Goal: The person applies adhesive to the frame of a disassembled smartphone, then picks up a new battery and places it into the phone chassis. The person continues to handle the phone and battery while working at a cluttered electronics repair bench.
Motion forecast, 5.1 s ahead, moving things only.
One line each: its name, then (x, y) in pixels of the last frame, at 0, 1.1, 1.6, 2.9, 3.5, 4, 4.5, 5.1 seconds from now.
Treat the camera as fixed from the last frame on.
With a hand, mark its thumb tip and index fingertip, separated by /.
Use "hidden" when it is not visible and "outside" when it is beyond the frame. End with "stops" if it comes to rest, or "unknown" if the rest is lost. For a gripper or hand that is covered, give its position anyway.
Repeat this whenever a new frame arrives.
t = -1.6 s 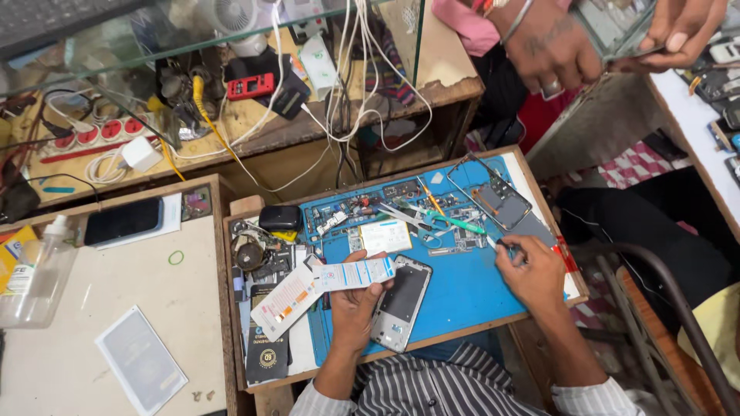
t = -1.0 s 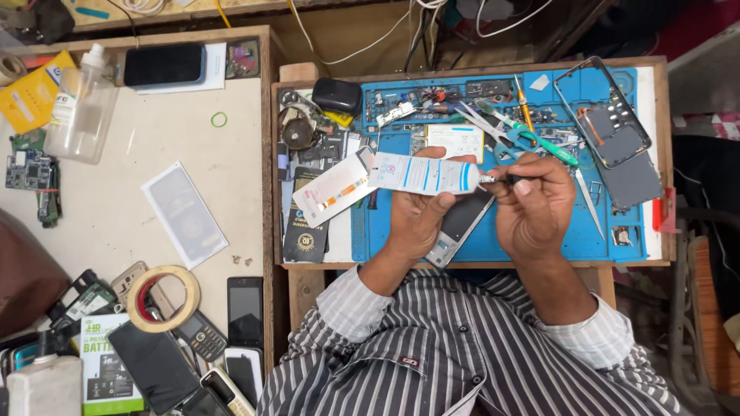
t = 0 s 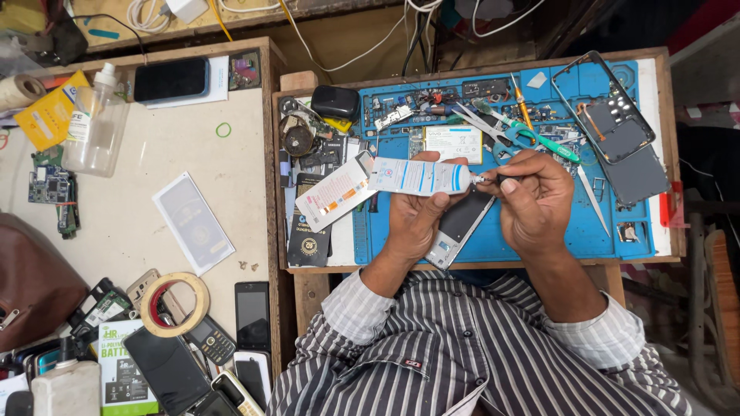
white and blue glue tube: (422, 177) (432, 176) (453, 179) (624, 92) (586, 102) stops
small black glue cap: (504, 179) (525, 192) hidden hidden hidden hidden hidden hidden
grey and black phone chassis: (460, 225) (460, 225) (460, 225) (472, 205) (438, 182) (446, 180) (459, 200) (470, 193)
left hand: (445, 192)/(439, 153) (465, 205)/(455, 161) (478, 209)/(478, 168) (476, 244)/(449, 181) (422, 206)/(444, 158) (454, 222)/(431, 149) (459, 224)/(446, 167) (471, 221)/(454, 162)
right hand: (504, 172)/(504, 164) (505, 194)/(497, 197) (511, 191)/(500, 198) (626, 136)/(656, 112) (562, 164)/(585, 145) (455, 205)/(457, 191) (483, 180)/(488, 185) (496, 176)/(507, 177)

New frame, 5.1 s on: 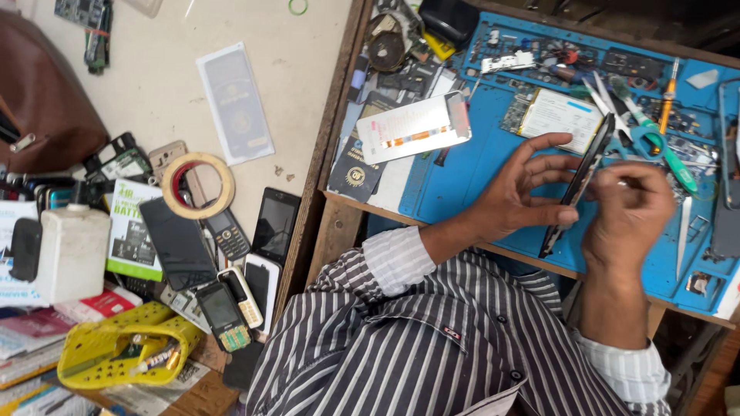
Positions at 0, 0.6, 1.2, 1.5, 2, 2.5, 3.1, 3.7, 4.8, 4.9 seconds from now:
grey and black phone chassis: (578, 185) (562, 162) (593, 155) (580, 166) (563, 167) (533, 179) (541, 199) stops
replacement phone screen with orange flex cable: (413, 128) (413, 128) (413, 128) (413, 128) (413, 128) (413, 128) (418, 133) (410, 139) (453, 129) (490, 118)
left hand: (567, 216)/(569, 141) (598, 186)/(528, 124) (559, 196)/(545, 127) (512, 148)/(575, 157) (529, 179)/(559, 181) (497, 208)/(503, 178) (405, 189)/(384, 123) (383, 194)/(338, 128) (367, 152)/(310, 105) (425, 151)/(394, 85)
right hand: (606, 174)/(614, 179) (545, 228)/(607, 202) (571, 217)/(638, 174) (561, 230)/(626, 180) (553, 229)/(631, 174) (543, 237)/(611, 175) (533, 227)/(600, 151) (444, 176)/(419, 111) (474, 173)/(474, 99) (500, 177)/(534, 96)

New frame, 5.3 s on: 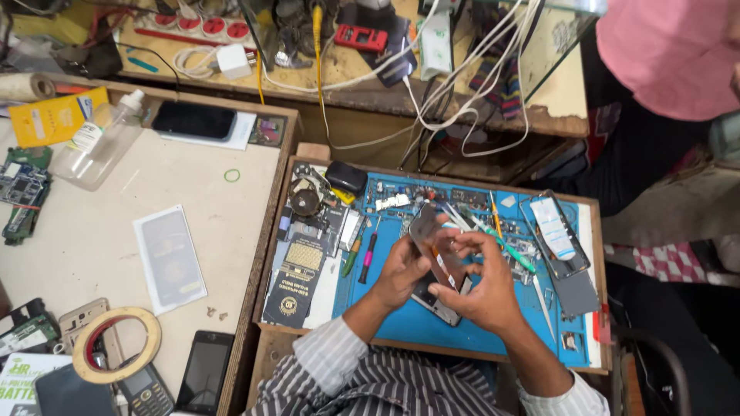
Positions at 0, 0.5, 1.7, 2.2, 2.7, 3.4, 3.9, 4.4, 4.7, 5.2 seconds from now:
replacement phone screen with orange flex cable: (439, 248) (433, 266) (431, 274) (421, 270) (415, 260) (457, 286) (462, 304) (494, 302) (569, 277) (579, 276)
left hand: (423, 261)/(442, 219) (407, 238)/(455, 242) (418, 247)/(463, 256) (408, 242)/(449, 245) (399, 236)/(441, 227) (448, 301)/(479, 247) (442, 311)/(493, 273) (455, 308)/(483, 249) (429, 291)/(446, 236) (400, 298)/(437, 244)
right hand: (431, 288)/(459, 237) (457, 224)/(453, 211) (461, 232)/(465, 225) (477, 238)/(484, 237) (510, 255)/(515, 249) (506, 273)/(482, 263) (518, 306)/(450, 300) (545, 332)/(487, 294) (615, 307)/(568, 268) (627, 304)/(572, 275)

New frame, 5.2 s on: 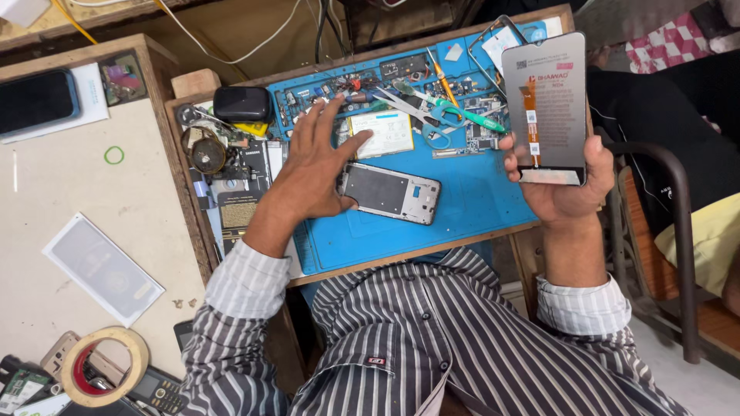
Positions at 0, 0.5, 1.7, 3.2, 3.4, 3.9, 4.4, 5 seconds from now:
grey and black phone chassis: (390, 193) (397, 191) (389, 205) (360, 162) (365, 163) (381, 172) (376, 171) (358, 164)
replacement phone screen with orange flex cable: (547, 110) (566, 107) (574, 132) (440, 172) (436, 172) (420, 180) (410, 172) (402, 168)
left hand: (348, 211)/(367, 135) (347, 216)/(362, 147) (353, 243)/(359, 178) (322, 181)/(358, 119) (325, 180)/(361, 121) (374, 187)/(368, 123) (365, 181)/(353, 118) (350, 175)/(346, 124)
right hand: (603, 135)/(534, 116) (620, 142)/(550, 125) (628, 170)/(564, 145) (452, 225)/(461, 160) (450, 227)/(459, 163) (424, 223)/(441, 163) (423, 211)/(434, 155) (409, 211)/(420, 157)

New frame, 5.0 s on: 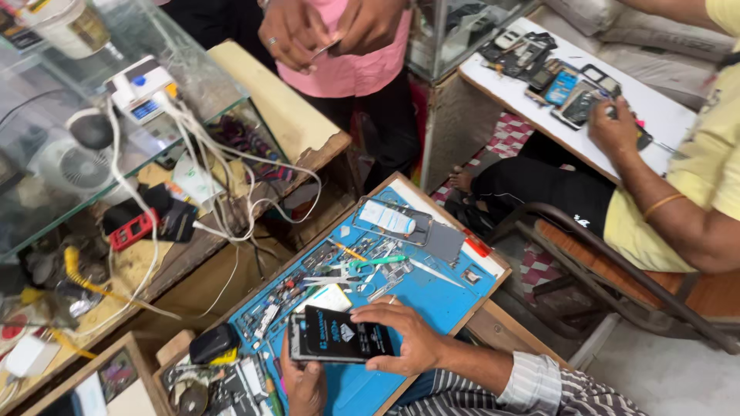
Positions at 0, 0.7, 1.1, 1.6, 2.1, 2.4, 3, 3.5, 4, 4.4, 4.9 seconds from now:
grey and black phone chassis: (324, 344) (322, 347) (324, 350) (337, 344) (333, 343) (332, 343) (340, 346) (346, 343) (345, 348) (343, 350) (338, 348)
replacement phone screen with orange flex cable: (347, 333) (343, 333) (344, 335) (353, 321) (348, 329) (345, 333) (349, 337) (349, 340) (347, 346) (344, 348) (338, 348)
left hand: (314, 360)/(302, 317) (311, 370)/(297, 317) (315, 371)/(302, 319) (326, 367)/(308, 319) (340, 366)/(316, 313) (344, 366)/(318, 314) (348, 370)/(320, 314) (349, 370)/(321, 315) (346, 381)/(317, 319) (345, 386)/(316, 321) (330, 385)/(312, 319)
right hand: (369, 365)/(357, 317) (367, 366)/(354, 316) (367, 368)/(353, 317) (378, 359)/(366, 306) (373, 366)/(360, 314) (369, 371)/(357, 325) (374, 374)/(358, 329) (375, 373)/(359, 331) (376, 380)/(357, 336) (378, 387)/(352, 339) (376, 389)/(349, 341)

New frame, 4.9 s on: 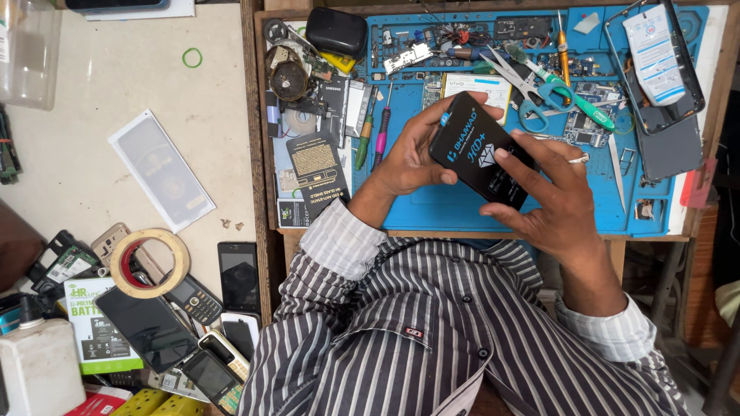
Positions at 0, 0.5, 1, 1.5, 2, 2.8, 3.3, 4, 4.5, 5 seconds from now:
grey and black phone chassis: (483, 153) (465, 141) (468, 138) (497, 153) (499, 158) (496, 160) (492, 152) stops
replacement phone screen with orange flex cable: (483, 153) (465, 141) (468, 138) (497, 153) (499, 158) (496, 160) (492, 152) stops
left hand: (456, 183)/(480, 95) (417, 154)/(447, 75) (419, 155)/(442, 74) (453, 190)/(476, 100) (447, 153)/(454, 123) (446, 155)/(449, 132) (444, 148)/(447, 128) (432, 161)/(428, 142) stops
right hand: (478, 217)/(498, 155) (481, 211)/(504, 162) (523, 176)/(509, 169) (543, 156)/(549, 124) (538, 151)/(549, 137) (534, 145)/(541, 134) (537, 147)/(548, 124) (542, 139)/(563, 132) (545, 136)/(559, 128) (535, 144)/(559, 126)

